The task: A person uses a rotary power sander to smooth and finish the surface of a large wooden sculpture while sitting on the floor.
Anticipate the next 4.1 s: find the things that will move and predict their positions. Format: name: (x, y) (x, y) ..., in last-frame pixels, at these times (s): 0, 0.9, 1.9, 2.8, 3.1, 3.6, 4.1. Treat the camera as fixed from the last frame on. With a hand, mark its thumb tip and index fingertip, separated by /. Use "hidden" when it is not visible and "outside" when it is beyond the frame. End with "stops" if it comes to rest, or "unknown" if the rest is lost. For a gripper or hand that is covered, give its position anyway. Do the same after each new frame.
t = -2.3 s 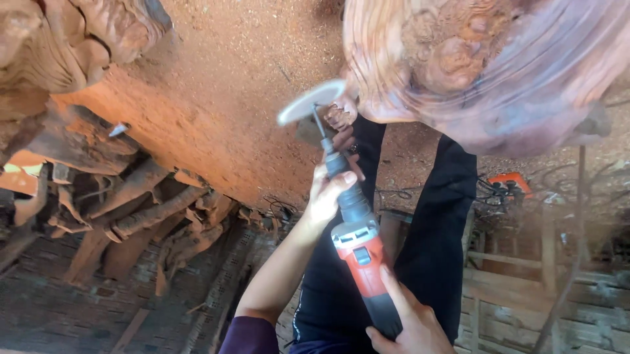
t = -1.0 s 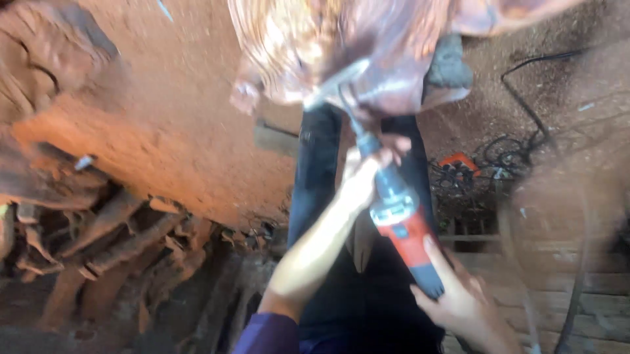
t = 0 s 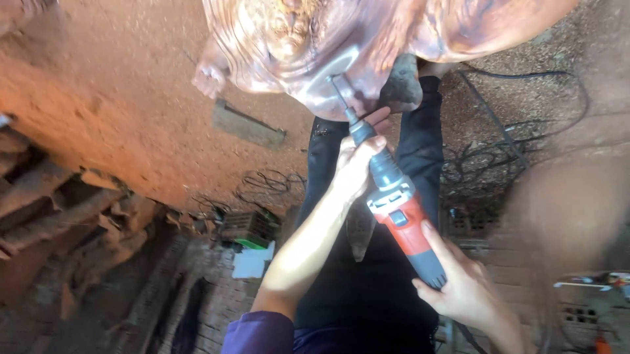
red and gray corded rotary sander: (392, 200) (390, 208) (393, 205) (395, 206) (376, 190) (379, 194) (397, 214)
left hand: (382, 145)/(385, 113) (368, 157)/(363, 120) (373, 156)/(375, 129) (374, 158)/(376, 138) (353, 144)/(357, 124) (356, 145)/(361, 118) (369, 163)/(369, 144)
right hand: (421, 286)/(427, 224) (440, 290)/(433, 230) (436, 286)/(433, 221) (441, 287)/(438, 227) (428, 274)/(418, 211) (429, 280)/(425, 215) (445, 290)/(442, 231)

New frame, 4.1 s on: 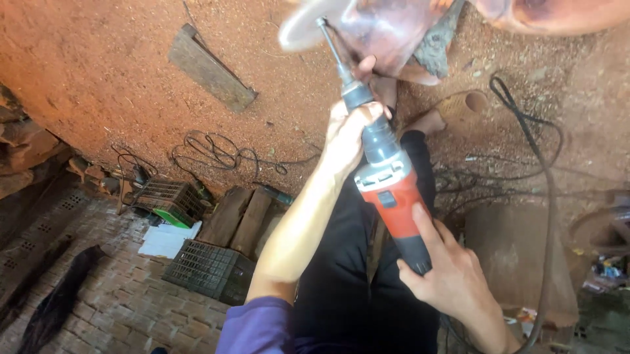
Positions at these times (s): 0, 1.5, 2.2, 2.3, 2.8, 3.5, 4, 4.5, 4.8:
red and gray corded rotary sander: (383, 173) (463, 166) (539, 117) (538, 117) (532, 120) (527, 119) (564, 115) (587, 102) outside
left hand: (374, 108)/(378, 90) (422, 107)/(437, 107) (486, 61)/(478, 28) (485, 62)/(484, 36) (474, 76)/(489, 69) (475, 73)/(483, 63) (585, 36)/(571, 21) (607, 15)/(585, 32) outside
right hand: (405, 262)/(420, 201) (555, 266)/(522, 193) outside/(611, 134) outside/(611, 135) outside/(603, 130) outside/(594, 135) (588, 237)/(610, 147) (615, 234)/(629, 135) outside

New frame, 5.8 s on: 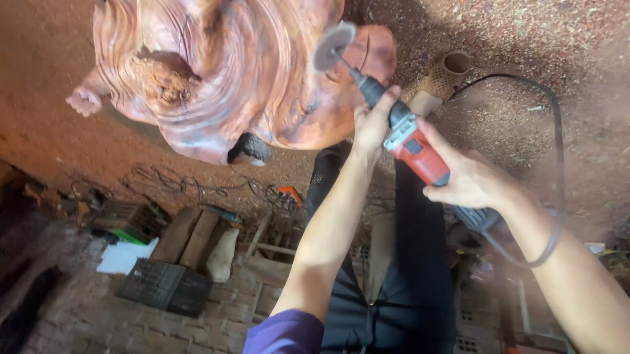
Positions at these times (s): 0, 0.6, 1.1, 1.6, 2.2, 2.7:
red and gray corded rotary sander: (402, 133) (399, 122) (397, 122) (404, 120) (393, 143) (396, 146)
left hand: (392, 94)/(394, 100) (387, 85)/(389, 90) (385, 86)/(382, 88) (389, 85)/(384, 84) (400, 96)/(388, 101) (403, 101)/(386, 103)
right hand: (434, 195)/(425, 122) (441, 178)/(420, 109) (436, 179)/(417, 110) (446, 177)/(422, 107) (401, 208)/(412, 138) (414, 209)/(416, 138)

